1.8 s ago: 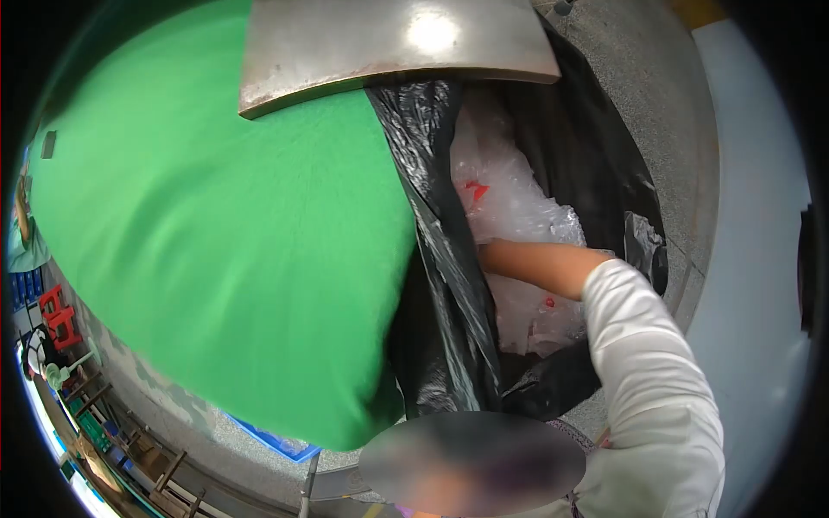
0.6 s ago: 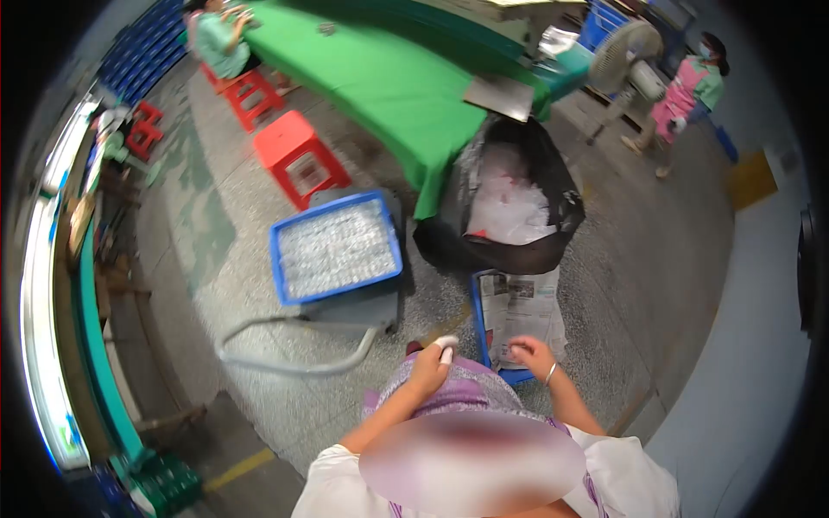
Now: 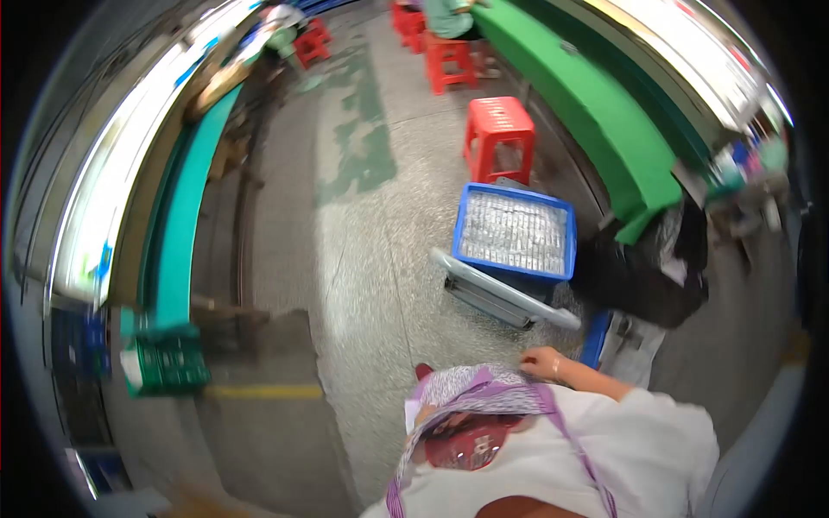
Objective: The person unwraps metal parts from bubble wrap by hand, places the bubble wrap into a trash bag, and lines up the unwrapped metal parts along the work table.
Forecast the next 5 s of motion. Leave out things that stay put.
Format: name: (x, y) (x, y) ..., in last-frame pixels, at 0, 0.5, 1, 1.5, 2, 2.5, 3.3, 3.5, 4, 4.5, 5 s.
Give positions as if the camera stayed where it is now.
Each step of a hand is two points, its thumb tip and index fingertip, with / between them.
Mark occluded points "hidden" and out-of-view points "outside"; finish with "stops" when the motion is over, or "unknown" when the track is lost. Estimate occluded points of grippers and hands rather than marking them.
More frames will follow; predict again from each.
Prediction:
left hand: (440, 403)/(435, 398) (358, 368)/(362, 367) (323, 304)/(329, 309) (341, 179)/(346, 186) (399, 132)/(400, 139) (519, 90)/(523, 95) (559, 259)/(566, 271) (559, 280)/(565, 294) (558, 285)/(562, 294) (558, 264)/(570, 274) (551, 270)/(565, 286)
right hand: (521, 369)/(521, 364) (406, 362)/(409, 361) (385, 263)/(390, 265) (395, 211)/(399, 218) (433, 180)/(433, 186) (435, 236)/(433, 236) (510, 247)/(510, 264) (530, 272)/(533, 287) (543, 279)/(537, 294) (546, 273)/(540, 290) (546, 281)/(540, 303)

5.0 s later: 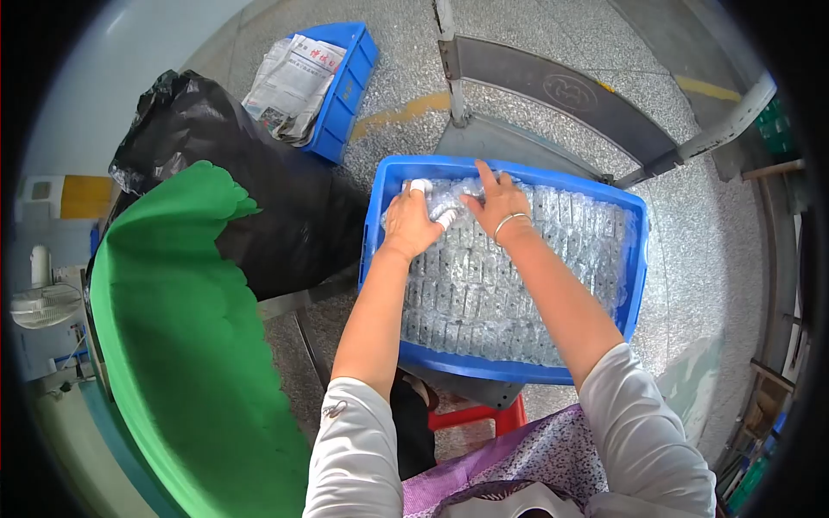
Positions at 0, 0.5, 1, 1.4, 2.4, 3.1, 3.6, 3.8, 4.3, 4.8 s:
bundle of bubble-wrapped metal parts: (448, 205) (465, 217) (513, 247) outside hidden hidden hidden hidden hidden hidden
bundle of bubble-wrapped metal parts: (576, 214) (576, 214) (576, 214) (576, 214) (576, 214) (537, 205) (551, 212) (544, 214) (549, 212) (563, 238)
left hand: (450, 216)/(424, 182) (461, 235)/(455, 210) (514, 247)/(510, 222) (235, 390)/(181, 351) (255, 471)/(197, 372) (501, 189)/(477, 176) (508, 233)/(488, 198) (527, 199)/(494, 191) (533, 233)/(527, 199) (554, 250)/(555, 219)
right hand: (462, 198)/(481, 160) (463, 223)/(471, 220) (514, 230)/(518, 225) (263, 252)/(262, 176) (535, 181)/(549, 155) (559, 214)/(571, 200) (580, 233)/(594, 221) (580, 202)/(596, 199) (569, 217)/(577, 213) (569, 235)/(578, 224)

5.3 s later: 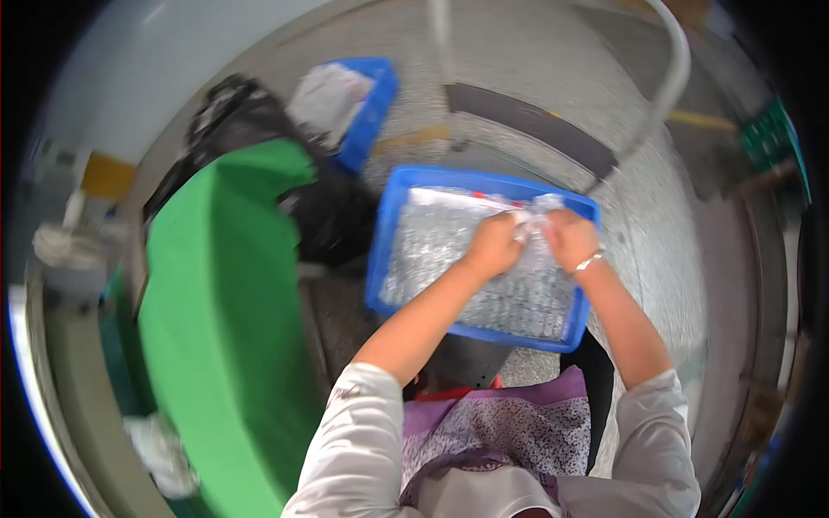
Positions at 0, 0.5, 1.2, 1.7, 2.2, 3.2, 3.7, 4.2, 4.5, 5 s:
bundle of bubble-wrapped metal parts: (534, 225) (264, 300) (155, 312) (167, 389) stops
bundle of bubble-wrapped metal parts: hidden (541, 243) (541, 243) (541, 243) (551, 253) (540, 269) (544, 278) (546, 284) (520, 268) (245, 408)
left hand: (518, 231)/(521, 223) (266, 253)/(263, 222) (121, 306)/(100, 283) (511, 214)/(499, 207) (517, 241)/(514, 234) (514, 300)/(508, 268) (518, 302)/(534, 257) (521, 301)/(527, 290) (500, 292)/(508, 276) (277, 417)/(255, 410)
right hand: (537, 229)/(542, 222) (296, 203)/(314, 179) (150, 328)/(122, 303) (550, 226)/(566, 217) (581, 231)/(583, 227) (555, 289)/(573, 260) (544, 291)/(559, 280) (543, 297)/(551, 290) (529, 281)/(536, 268) (287, 374)/(270, 356)

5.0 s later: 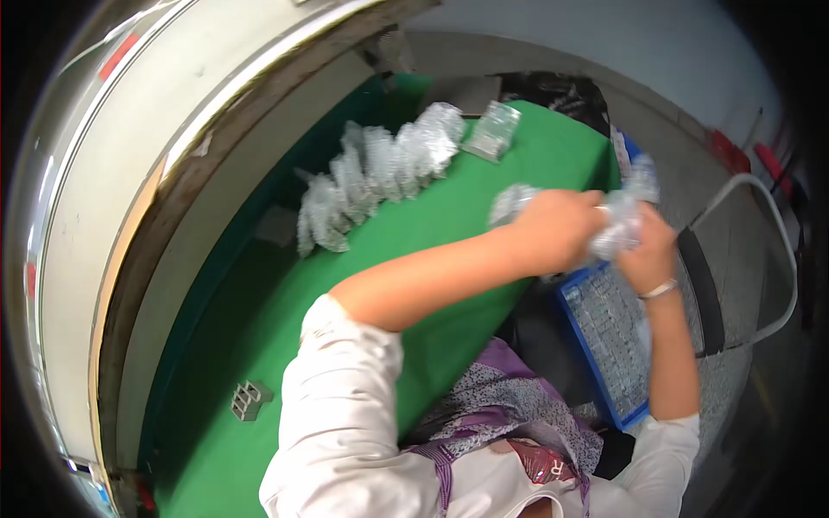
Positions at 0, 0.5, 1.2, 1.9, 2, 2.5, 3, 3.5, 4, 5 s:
bundle of bubble-wrapped metal parts: (609, 220) (449, 177) (430, 196) (436, 192) stops
gray metal part: hidden hidden (522, 229) (369, 336) (369, 345) (300, 352) (320, 358) (287, 382) (254, 406) (254, 406)
clear bubble wrap pouch: hidden hidden (499, 228) (329, 371) (324, 372) (183, 368) (318, 341) (342, 357) stops
gray metal part: hidden hidden hidden hidden hidden hidden hidden hidden (321, 293) (343, 388)
clear bubble wrap pouch: hidden hidden hidden hidden hidden hidden hidden (312, 247) (325, 288) (308, 268)
left hand: (577, 246)/(584, 229) (450, 210)/(444, 200) (455, 235)/(423, 184) (363, 341)/(352, 328) (361, 349)/(350, 334) (277, 331)/(256, 308) (333, 351)/(325, 342) (268, 350)/(255, 331) (334, 302)/(315, 283) (360, 392)/(324, 361)
right hand: (613, 233)/(618, 220) (472, 199)/(480, 188) (538, 163)/(533, 163) (374, 313)/(377, 304) (367, 329)/(370, 319) (286, 274)/(293, 277) (380, 210)/(385, 219) (343, 251)/(325, 235) (334, 271)/(329, 272) (355, 195)/(353, 211)

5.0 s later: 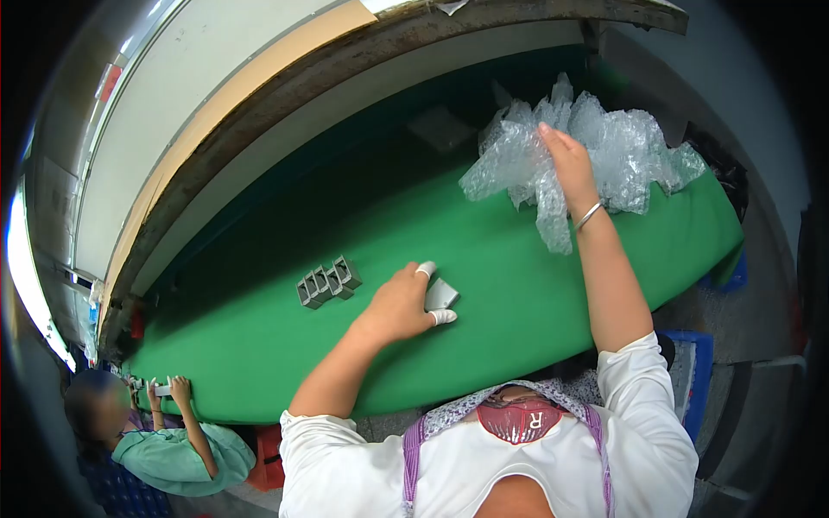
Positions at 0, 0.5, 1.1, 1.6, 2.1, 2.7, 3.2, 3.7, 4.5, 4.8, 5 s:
row of gray metal parts: (323, 284) (323, 284) (323, 284) (323, 284) (323, 284) (323, 284) (323, 284) (323, 284) (324, 291) (346, 286) (333, 284)
clear bubble wrap pouch: (553, 223) (553, 223) (553, 223) (553, 223) (553, 223) (553, 223) (553, 223) (549, 220) (440, 293) stops
gray metal part: (440, 297) (374, 268) (354, 271) (354, 271) (354, 271) (354, 271) (354, 271) (354, 271) (354, 271) hidden hidden
clear bubble wrap pouch: (503, 166) (523, 179) (523, 179) hidden hidden hidden hidden hidden hidden hidden hidden
gray metal part: hidden hidden hidden hidden (457, 229) (455, 227) (458, 233) (457, 237) (380, 269) (391, 271) (365, 284)
clear bubble wrap pouch: hidden hidden (505, 192) (497, 190) (467, 220) (457, 232) (460, 208) (516, 148) hidden hidden hidden
left hand: (446, 309)/(424, 264) (350, 275)/(368, 265) (472, 236)/(462, 210) (490, 207)/(476, 182) (467, 236)/(457, 223) (438, 208)/(426, 220) (434, 180)/(425, 194) (456, 250)/(449, 234) (381, 301)/(348, 255) (369, 311)/(342, 261) (345, 310)/(336, 272)
right hand: (539, 130)/(527, 142) (543, 170)/(543, 153) (495, 205)/(507, 200) (493, 191)/(492, 199) (470, 220)/(475, 206) (475, 215)/(488, 211) (483, 189)/(491, 190) (546, 136)/(551, 150) (435, 274)/(422, 226) (390, 303)/(368, 250) (366, 304)/(358, 272)

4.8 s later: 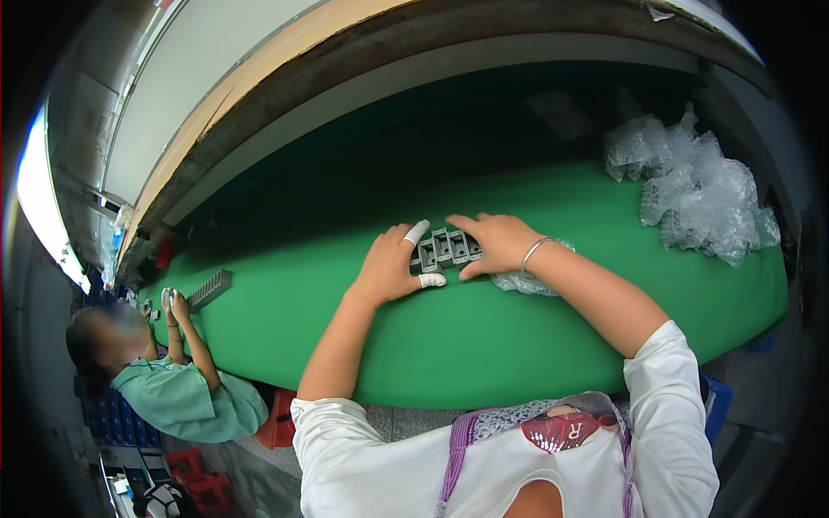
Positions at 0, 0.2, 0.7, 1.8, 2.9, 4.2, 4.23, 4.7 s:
row of gray metal parts: (434, 253) (416, 249) (373, 261) stops
clear bubble wrap pouch: (531, 278) (531, 278) (531, 278) (531, 278) (659, 261) (631, 275) stops
gray metal part: (473, 245) (441, 253) (400, 259) (423, 260) stops
gray metal part: hidden hidden hidden (597, 262) (546, 250) (433, 245) stops
clear bubble wrap pouch: hidden hidden hidden (600, 231) (646, 190) hidden hidden hidden
bubble-wrapped metal part: hidden hidden hidden hidden hidden (596, 207) (598, 206) (608, 239)
left hand: (440, 282)/(420, 223) (413, 276)/(411, 233) (386, 264)/(372, 193) (583, 259)/(577, 251) (546, 259)/(551, 246) (575, 215)/(564, 190) (575, 218)/(566, 190) (584, 221)/(606, 196)
right hand: (467, 279)/(453, 217) (438, 275)/(436, 238) (478, 257)/(485, 229) (615, 263)/(624, 258) (668, 198)/(675, 206) (600, 234)/(610, 230) (603, 231)/(612, 229) (626, 245)/(627, 245)

